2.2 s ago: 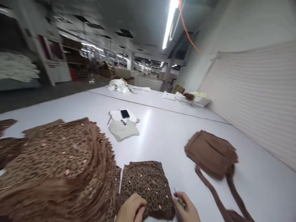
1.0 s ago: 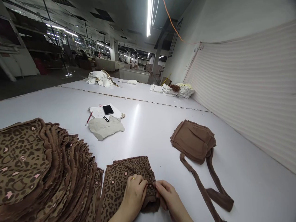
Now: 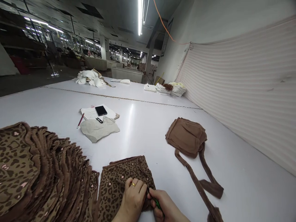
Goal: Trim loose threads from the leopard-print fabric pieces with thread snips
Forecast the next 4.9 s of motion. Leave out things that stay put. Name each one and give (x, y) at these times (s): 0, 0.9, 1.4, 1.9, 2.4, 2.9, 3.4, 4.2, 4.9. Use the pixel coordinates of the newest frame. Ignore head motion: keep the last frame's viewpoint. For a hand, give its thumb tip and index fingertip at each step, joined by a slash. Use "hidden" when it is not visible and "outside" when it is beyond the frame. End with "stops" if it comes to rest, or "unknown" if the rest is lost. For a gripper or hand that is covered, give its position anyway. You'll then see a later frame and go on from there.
green thread snips: (156, 202) (156, 186) (155, 177) (154, 166) (16, 114) (35, 181) (160, 171) (153, 185) (154, 182)
leopard-print fabric piece: (124, 184) (126, 183) (128, 185) (134, 183) outside outside outside stops
leopard-print fabric piece: hidden hidden hidden (114, 174) (114, 174) (114, 174) (114, 174) (129, 186) (127, 186)
left hand: (145, 187)/(146, 192) (141, 187)/(146, 186) (136, 200)/(137, 188) unknown
right hand: (150, 189)/(150, 198) (154, 186)/(157, 195) (150, 178)/(152, 182) (146, 166)/(147, 166) outside (1, 193)/(32, 170) (151, 171)/(153, 170) (151, 183)/(149, 187) (152, 182)/(150, 180)

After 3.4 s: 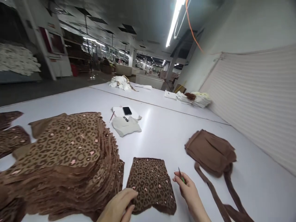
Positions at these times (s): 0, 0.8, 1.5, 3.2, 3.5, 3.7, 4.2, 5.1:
green thread snips: (181, 176) (172, 188) (174, 186) hidden hidden (177, 187) (176, 214) (178, 211)
left hand: (134, 203)/(142, 195) (160, 189)/(164, 188) (162, 184)/(165, 186) (162, 183)/(164, 185) (161, 185)/(165, 186) (162, 185)/(166, 187) (163, 187)/(166, 190) (163, 186)/(166, 189)
right hand: (173, 174)/(173, 173) (170, 186)/(167, 189) (172, 185)/(169, 183) unknown

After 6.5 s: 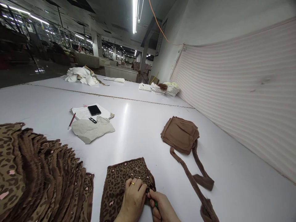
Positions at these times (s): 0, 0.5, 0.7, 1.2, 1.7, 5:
green thread snips: (155, 202) (158, 179) (157, 181) (160, 183) (144, 130) (141, 148)
leopard-print fabric piece: (126, 187) (127, 185) (127, 187) (132, 191) (109, 145) hidden
stack of brown fabric pieces: (180, 134) (180, 134) (180, 134) (180, 134) (180, 134) (157, 143)
left hand: (143, 188)/(146, 192) (143, 186)/(146, 185) (140, 192)/(142, 184) (109, 201)/(112, 188) outside/(8, 134) (142, 137)/(143, 143)
right hand: (148, 187)/(151, 200) (153, 181)/(157, 184) (153, 183)/(155, 185) (154, 183)/(158, 188) (129, 140)/(136, 131) (170, 132)/(161, 135)

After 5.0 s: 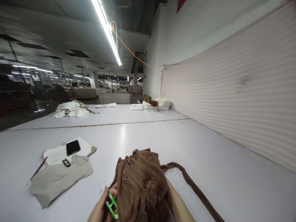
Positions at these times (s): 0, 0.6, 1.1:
green thread snips: (111, 206) outside outside
stack of brown fabric pieces: (140, 187) (133, 213) outside
left hand: (115, 185)/(117, 194) (82, 214)/(85, 216) (78, 221)/outside
right hand: (156, 165)/(147, 171) outside/(125, 216) (141, 193)/(131, 184)

